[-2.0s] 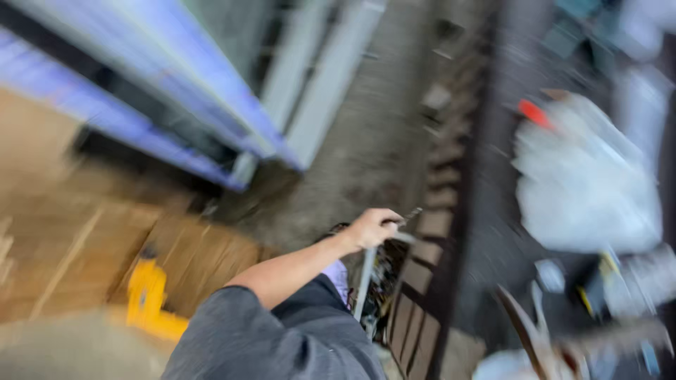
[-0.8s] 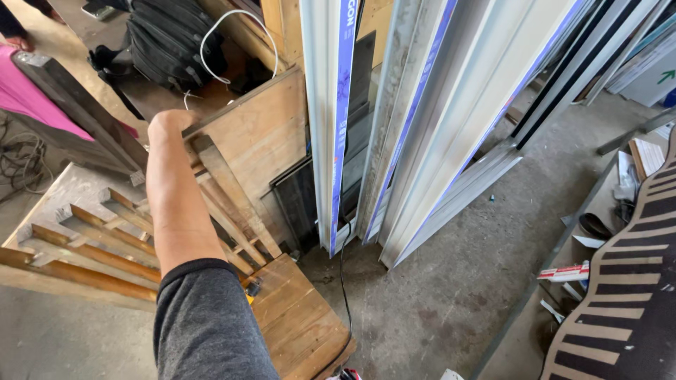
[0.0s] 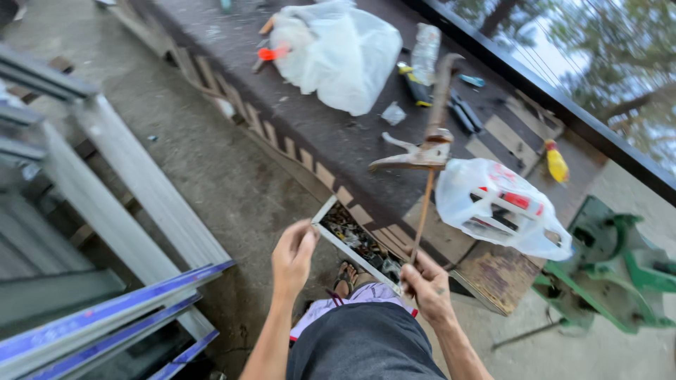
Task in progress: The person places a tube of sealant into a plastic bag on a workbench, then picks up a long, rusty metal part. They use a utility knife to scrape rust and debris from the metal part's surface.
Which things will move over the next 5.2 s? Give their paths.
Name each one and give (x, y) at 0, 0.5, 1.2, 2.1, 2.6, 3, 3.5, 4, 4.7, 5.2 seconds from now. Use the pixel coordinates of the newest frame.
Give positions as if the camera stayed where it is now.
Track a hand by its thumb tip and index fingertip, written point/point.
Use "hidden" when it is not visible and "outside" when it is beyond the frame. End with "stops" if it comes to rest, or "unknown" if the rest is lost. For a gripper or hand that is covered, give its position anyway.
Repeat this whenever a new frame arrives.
rusty caulking gun: (437, 132) (389, 142) (405, 149) (411, 116) (374, 77) (361, 73) (374, 159) (386, 121) (400, 165) (416, 167)
left hand: (305, 233)/(305, 221) (366, 113)/(403, 130) (383, 119)/(423, 154) (389, 87)/(425, 120) (348, 65)/(392, 91) (327, 38)/(375, 62) (343, 57)/(388, 78) (366, 85)/(398, 114) (392, 250)/(410, 196) (386, 235)/(403, 182)
right hand: (408, 268)/(407, 251) (420, 344)/(420, 328) (399, 285)/(408, 296) (408, 258)/(412, 242) (416, 300)/(415, 286) (425, 281)/(416, 278) (398, 264)/(391, 261) (388, 233)/(404, 223) (383, 258)/(391, 253) (425, 227)/(414, 207)

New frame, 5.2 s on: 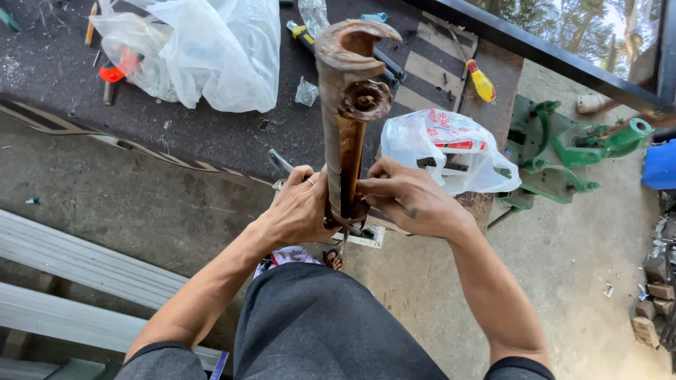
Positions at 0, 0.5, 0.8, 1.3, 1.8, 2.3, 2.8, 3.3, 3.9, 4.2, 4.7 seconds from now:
rusty caulking gun: (344, 142) (337, 138) (284, 149) (293, 180) (302, 176) (298, 162) (303, 159) (314, 151) (311, 147) (307, 153) (286, 131)
left hand: (342, 222)/(337, 163) (321, 223)/(312, 153) (301, 221)/(273, 162) (297, 226)/(294, 198) (295, 224)/(280, 171) (292, 226)/(270, 172) (296, 234)/(277, 172) (299, 231)/(285, 166) (302, 229)/(281, 165) (299, 230)/(278, 168) (277, 213)/(250, 159)
right hand: (377, 205)/(358, 189) (381, 193)/(371, 188) (439, 249)/(432, 252) (363, 238)/(357, 229) (323, 203)/(316, 194) (318, 201)/(299, 191) (319, 201)/(306, 190) (328, 202)/(308, 184) (326, 197)/(309, 185) (322, 201)/(303, 188) (356, 201)/(346, 192)

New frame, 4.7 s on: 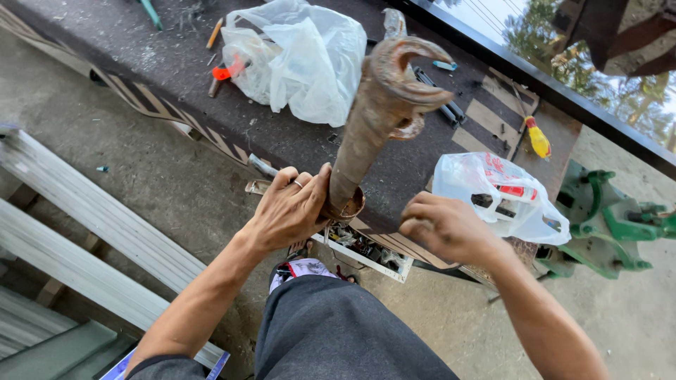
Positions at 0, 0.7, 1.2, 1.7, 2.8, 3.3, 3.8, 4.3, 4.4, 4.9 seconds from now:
rusty caulking gun: (359, 148) (373, 169) (333, 149) (367, 164) (299, 149) (313, 146) (369, 176) (369, 190) (367, 189) (340, 205)
left hand: (330, 220)/(325, 164) (329, 213)/(333, 172) (331, 217)/(319, 162) (338, 206)/(336, 168) (330, 213)/(315, 173) (343, 230)/(307, 145) (349, 271)/(356, 170) (314, 276)/(361, 193) (303, 262)/(356, 196) (297, 264)/(319, 205)
right hand: (408, 223)/(401, 213) (370, 214)/(359, 206) (388, 221)/(388, 209) (370, 203)/(373, 193) (370, 230)/(374, 214) (347, 277)/(353, 261) (406, 109)/(418, 78) (426, 128)/(427, 124) (427, 136)/(432, 134) (390, 185)/(392, 183)

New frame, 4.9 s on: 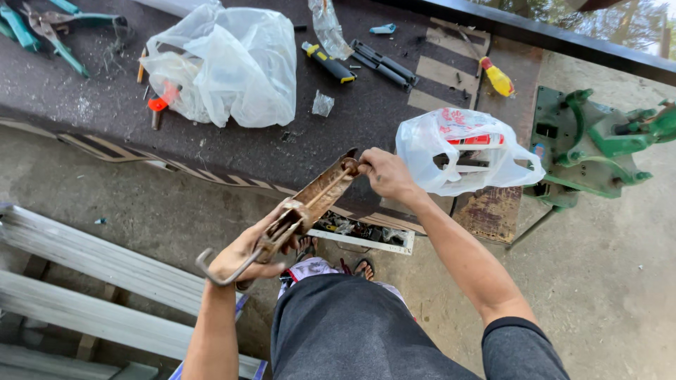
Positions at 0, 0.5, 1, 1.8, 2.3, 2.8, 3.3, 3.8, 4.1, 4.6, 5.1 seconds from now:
rusty caulking gun: (313, 201) (325, 207) (330, 212) (325, 223) (322, 223) (330, 228) (333, 231) (342, 232) (342, 233) (346, 229) (333, 185)
left hand: (279, 270)/(289, 206) (289, 262)/(299, 197) (296, 272)/(300, 206) (287, 290)/(297, 228) (293, 287)/(298, 222) (297, 291)/(304, 226) (307, 287)/(313, 235) (317, 290)/(322, 226) (311, 293)/(319, 226) (321, 297)/(318, 229) (341, 246)/(311, 192)
right hand: (361, 166)/(363, 164) (375, 178)/(377, 182) (380, 174)/(376, 180) (372, 193)/(371, 185) (391, 171)/(384, 180) (373, 183)/(373, 187) (392, 185)/(391, 186) (373, 183)/(369, 183) (371, 181)/(367, 178) (371, 185)/(367, 178) (355, 247)/(364, 219)

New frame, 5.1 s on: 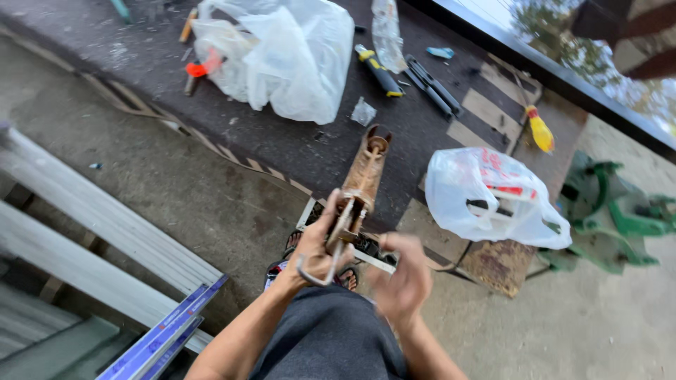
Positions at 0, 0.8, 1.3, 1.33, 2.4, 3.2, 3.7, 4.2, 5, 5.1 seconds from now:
rusty caulking gun: (359, 188) (368, 195) (379, 204) (381, 205) (382, 214) (376, 206) (374, 209) stops
left hand: (352, 251)/(335, 190) (354, 256)/(344, 191) (387, 271)/(359, 213) (392, 273)/(363, 217) (389, 283)/(376, 232) (367, 158)/(368, 146) (361, 154)/(360, 152) (364, 158)/(355, 158) (359, 169)/(358, 152) (364, 159)/(363, 150)
right hand: (373, 258)/(390, 233) (327, 329)/(325, 319) (375, 333)/(376, 314) (380, 334)/(379, 316) (418, 319)/(410, 308) (407, 280)/(400, 279) (397, 286)/(392, 284) (411, 272)/(409, 271) (387, 276)/(394, 273) (388, 276)/(393, 272)

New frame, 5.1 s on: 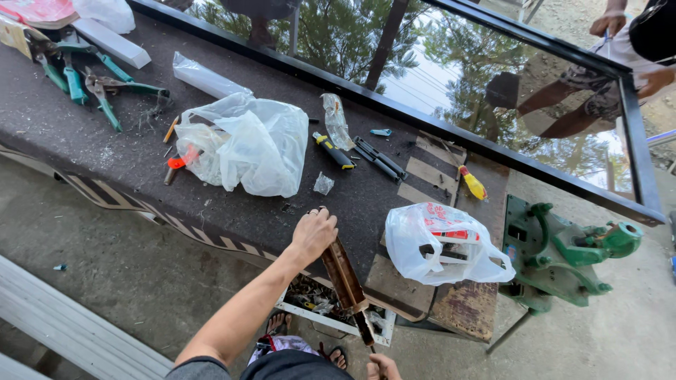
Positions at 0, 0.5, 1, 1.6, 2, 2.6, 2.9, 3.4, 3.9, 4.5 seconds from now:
rusty caulking gun: (344, 278) (341, 274) (340, 272) (337, 274) (339, 274) (336, 273) (334, 270) (338, 268) (334, 270) (332, 267)
left hand: (331, 229)/(329, 221) (323, 228)/(321, 225) (331, 224)/(325, 221) (328, 215)/(325, 218) (329, 217)/(326, 217) (315, 228)/(315, 223) (320, 224)/(313, 223) (325, 218)/(317, 220) (314, 216)/(313, 216) (309, 212)/(307, 214)
right hand: (369, 342)/(374, 338) (367, 347)/(369, 342) (365, 341)/(367, 335) (364, 354)/(364, 350) (375, 340)/(372, 335) (367, 343)/(367, 339) (373, 338)/(373, 334) (381, 338)/(379, 333) (370, 341)/(373, 336) (368, 335)/(371, 330)

